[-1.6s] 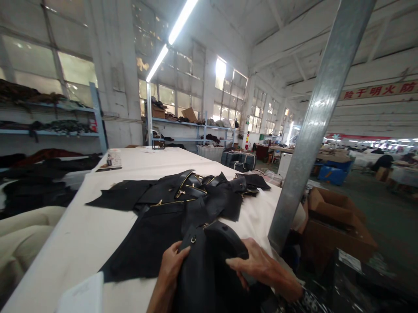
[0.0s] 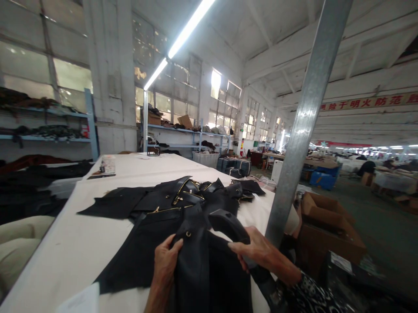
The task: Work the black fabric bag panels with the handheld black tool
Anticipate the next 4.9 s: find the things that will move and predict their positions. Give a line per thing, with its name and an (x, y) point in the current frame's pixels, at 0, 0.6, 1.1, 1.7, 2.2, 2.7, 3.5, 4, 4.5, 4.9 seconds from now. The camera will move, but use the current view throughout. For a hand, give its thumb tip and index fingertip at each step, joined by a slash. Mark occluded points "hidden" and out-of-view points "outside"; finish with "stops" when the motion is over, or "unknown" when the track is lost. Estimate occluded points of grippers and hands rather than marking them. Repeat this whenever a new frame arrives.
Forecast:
black handheld nozzle tool: (232, 227) (282, 251) (274, 286) (251, 292) (253, 292) (256, 264) (227, 250) (225, 217) (221, 224) (229, 222)
black fabric bag panel with zipper: (208, 265) (185, 214) (182, 272) (179, 278) (181, 277) (185, 269) (201, 262) (199, 254) (206, 259) (210, 262)
left hand: (185, 237)/(185, 233) (216, 225)/(223, 221) outside/(213, 303) outside/(209, 304) outside/(209, 304) (201, 282)/(199, 271) (183, 237)/(188, 239) (188, 238)/(190, 242) unknown
right hand: (231, 244)/(236, 251) (282, 272)/(292, 285) outside outside outside (258, 287)/(264, 294) (227, 275)/(229, 276) (222, 234)/(226, 238) (219, 243)/(223, 247) (228, 237)/(233, 243)

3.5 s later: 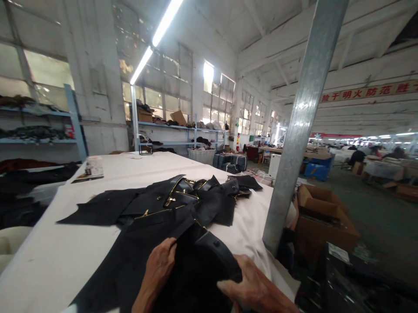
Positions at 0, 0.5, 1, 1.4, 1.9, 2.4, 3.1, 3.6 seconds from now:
black handheld nozzle tool: (222, 259) (219, 221) (214, 229) (223, 226) (214, 230) (215, 228) (235, 240) (239, 248)
black fabric bag panel with zipper: (195, 270) (191, 263) (200, 266) (206, 269) (205, 268) (206, 269) (208, 271) (204, 288)
right hand: (222, 290)/(225, 289) (215, 241)/(221, 245) (213, 252)/(217, 256) (223, 244)/(228, 250) (212, 243)/(215, 244) (214, 239)/(218, 241) (237, 259)/(243, 265) (239, 271)/(246, 280)

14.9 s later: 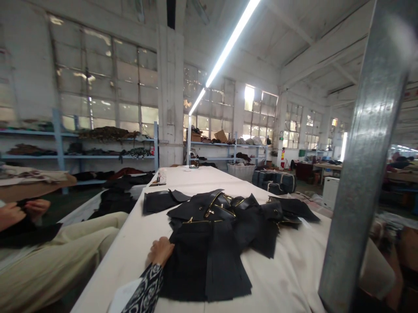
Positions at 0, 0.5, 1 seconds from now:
black fabric bag panel with zipper: (202, 259) (216, 287) outside

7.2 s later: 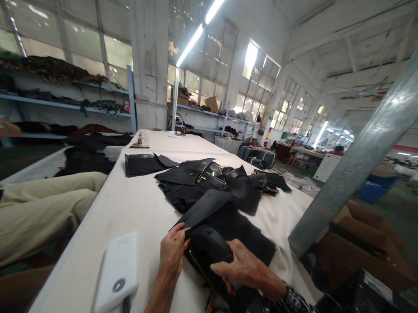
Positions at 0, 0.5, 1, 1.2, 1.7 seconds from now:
black handheld nozzle tool: (214, 246) (252, 240) (251, 262) (246, 259) (282, 264)
black fabric bag panel with zipper: (229, 230) (224, 241) (221, 237) (221, 237) (229, 230)
left hand: (186, 228)/(184, 225) (182, 232)/(182, 227) (174, 234)/(175, 233) (190, 230)/(190, 241) (204, 215)/(208, 204)
right hand: (215, 267)/(222, 274) (253, 260)/(258, 267) (255, 291)/(256, 293) (251, 293)/(250, 293) (286, 303)/(281, 295)

